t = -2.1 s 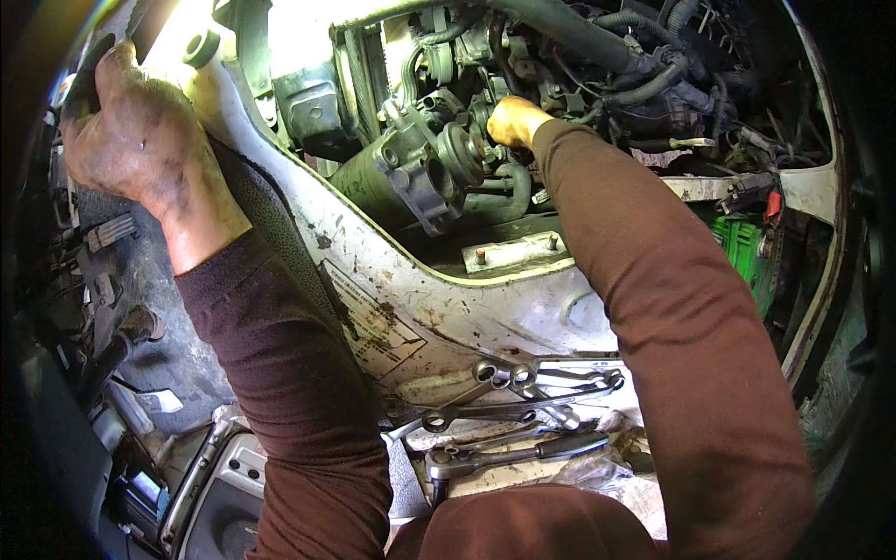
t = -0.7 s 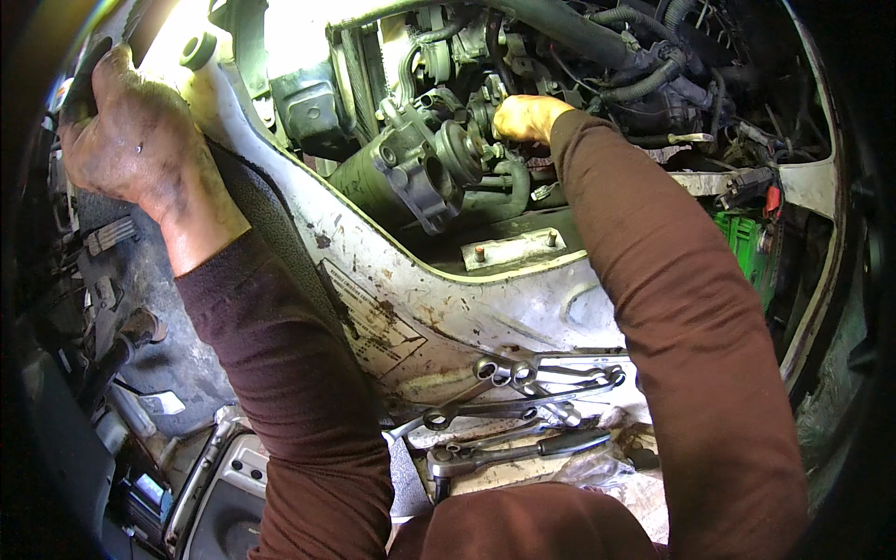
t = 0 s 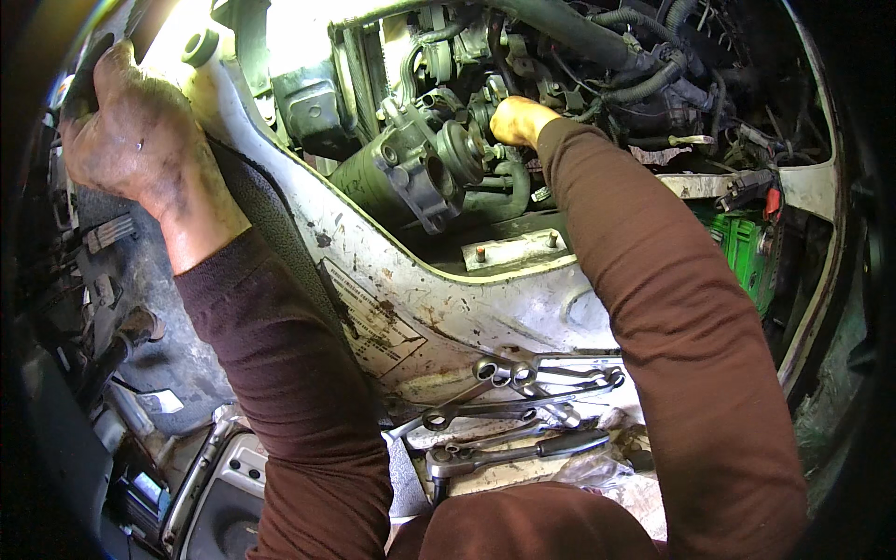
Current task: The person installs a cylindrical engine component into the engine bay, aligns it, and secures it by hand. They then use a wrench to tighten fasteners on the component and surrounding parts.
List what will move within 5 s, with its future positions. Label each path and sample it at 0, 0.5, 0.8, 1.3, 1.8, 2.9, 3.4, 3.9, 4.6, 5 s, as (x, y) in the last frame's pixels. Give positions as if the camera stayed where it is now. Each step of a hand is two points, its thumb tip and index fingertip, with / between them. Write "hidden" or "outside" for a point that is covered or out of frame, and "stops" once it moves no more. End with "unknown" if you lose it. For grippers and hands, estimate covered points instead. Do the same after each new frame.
small silver combination wrench: (500, 94) (502, 95) (507, 92) (502, 92) (501, 95) (499, 103) (497, 98) (491, 98) (561, 95) (489, 103)
left hand: (117, 46)/(116, 51) (122, 43)/(127, 53) (124, 33)/(126, 41) (117, 39)/(114, 48) (119, 41)/(117, 47) (120, 43)/(122, 46) (121, 38)/(128, 39) (118, 50)/(124, 52) (305, 73)/(215, 71) (236, 119)/(156, 123)
right hand: (502, 136)/(501, 136) (505, 130)/(502, 133) (508, 132)/(506, 130) (507, 132)/(504, 133) (512, 136)/(509, 135) (499, 140)/(500, 137) (495, 137)/(491, 138) (493, 135)/(490, 137) (564, 132)/(564, 132) (487, 132)/(486, 135)

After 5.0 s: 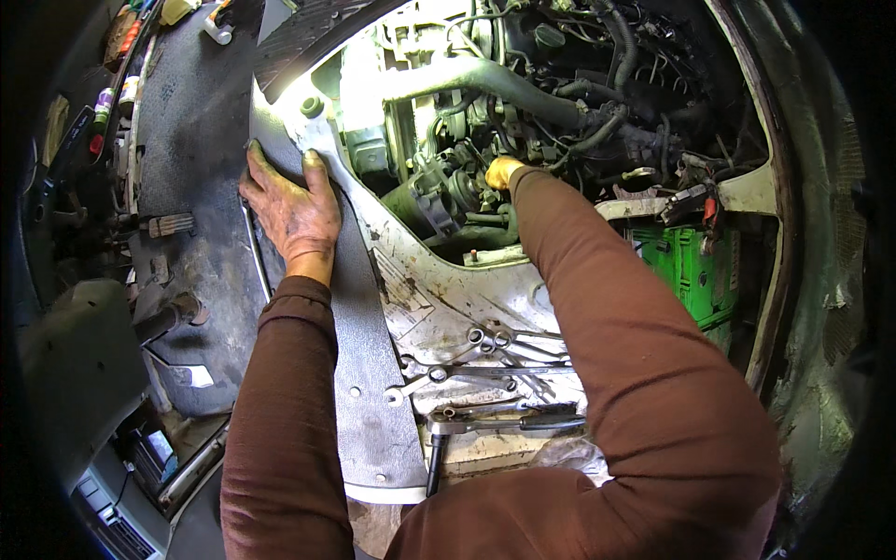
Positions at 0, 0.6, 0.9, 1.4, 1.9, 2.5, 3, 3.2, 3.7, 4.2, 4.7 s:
small silver combination wrench: (493, 155) (486, 152) (481, 150) (494, 151) (476, 153) (489, 153) (493, 151) (487, 151) (499, 151) (488, 153) (513, 150)
left hand: (312, 155)/(249, 146) (297, 160)/(234, 153) (291, 164)/(230, 155) (307, 154)/(243, 146) (286, 166)/(224, 160) (301, 160)/(239, 150) (307, 155)/(244, 147) (299, 160)/(237, 152) (311, 153)/(247, 142) unknown
right hand: (491, 180)/(491, 182) (488, 182)/(484, 182) (478, 180)/(480, 180) (498, 179)/(498, 181) (476, 181)/(478, 181) (493, 182)/(494, 183) (498, 180)/(499, 182) (490, 184)/(489, 181) (503, 182)/(502, 182) (492, 181)/(494, 181) (508, 179)/(508, 179)

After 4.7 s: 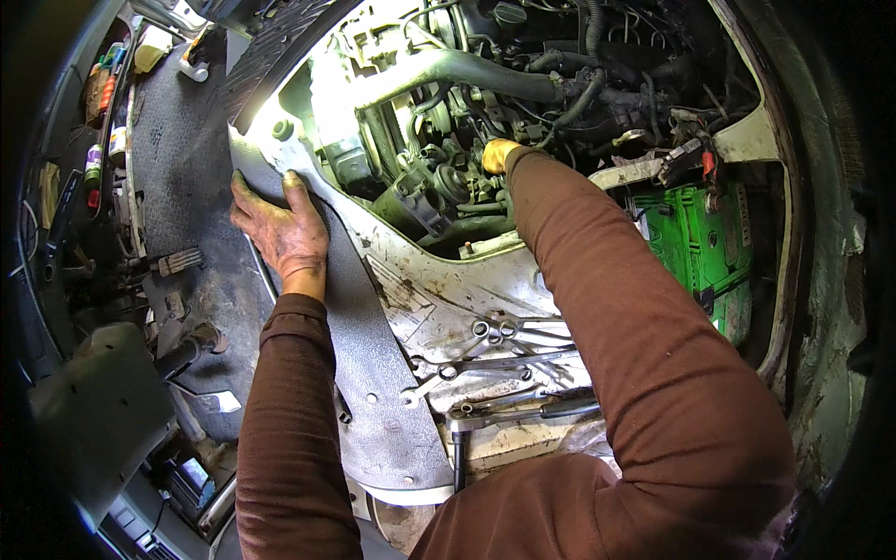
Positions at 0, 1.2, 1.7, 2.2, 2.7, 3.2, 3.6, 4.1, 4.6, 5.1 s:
small silver combination wrench: (487, 139) (450, 131) (464, 331) (435, 376) (435, 376) (435, 376) (435, 376) (435, 376) hidden hidden
left hand: (293, 176)/(233, 176) (278, 188)/(220, 193) (278, 184)/(218, 188) (277, 186)/(220, 189) (273, 184)/(217, 189) (461, 181)/(458, 165) (461, 174)/(458, 171) (459, 172)/(456, 167) (507, 179)/(501, 172) (487, 185)/(486, 180)
right hand: (488, 169)/(488, 168) (458, 161)/(462, 162) (499, 334)/(485, 315) (566, 186)/(569, 175) (553, 122)/(563, 120) (558, 126)/(570, 129) (562, 128)/(576, 133) (553, 127)/(567, 132) (575, 134)/(591, 139) (560, 131)/(578, 136)

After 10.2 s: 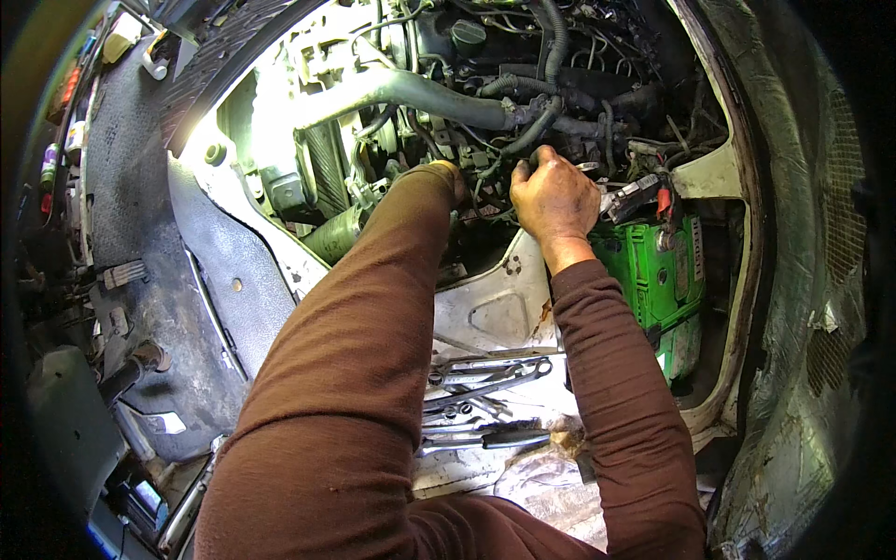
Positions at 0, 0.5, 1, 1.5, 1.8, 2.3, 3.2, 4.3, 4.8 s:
left hand: (450, 199)/(448, 201) (445, 197)/(444, 196) (443, 197)/(440, 199) (444, 201)/(439, 201) (427, 205)/(427, 199) (440, 215)/(447, 191) (176, 278)/(168, 273) (137, 205)/(116, 207) (139, 197)/(116, 204)
right hand: (523, 167)/(541, 167) (519, 166)/(536, 163) (519, 165)/(535, 164) (523, 166)/(539, 165) (512, 162)/(530, 159) (520, 162)/(537, 162) (524, 164)/(543, 160) (456, 210)/(458, 206) (442, 211)/(439, 203)

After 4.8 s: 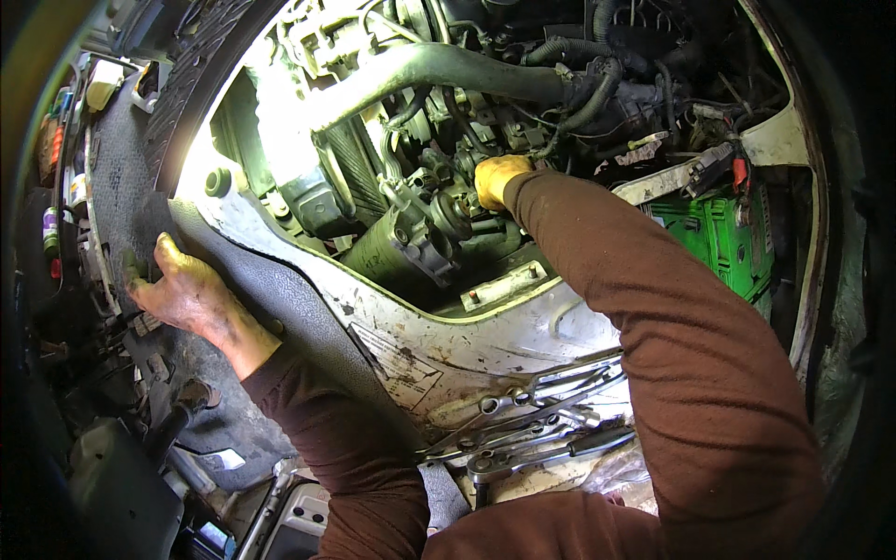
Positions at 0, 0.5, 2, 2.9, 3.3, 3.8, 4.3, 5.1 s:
cylindrical metal engine component: (406, 242) (406, 242) (406, 242) (406, 242) (406, 242) (398, 249) (403, 259) (396, 265)
left hand: (156, 236)/(133, 247) (161, 229)/(139, 242) (165, 228)/(152, 237) (165, 225)/(155, 230) (170, 221)/(157, 225) (166, 228)/(152, 231) (167, 224)/(150, 228) (178, 217)/(160, 221)
right hand: (500, 199)/(493, 190) (493, 201)/(489, 192) (487, 180)/(484, 168) (467, 187)/(471, 183) (471, 190)/(475, 183) (387, 172)/(381, 197) (397, 187)/(387, 202) (392, 178)/(375, 206)

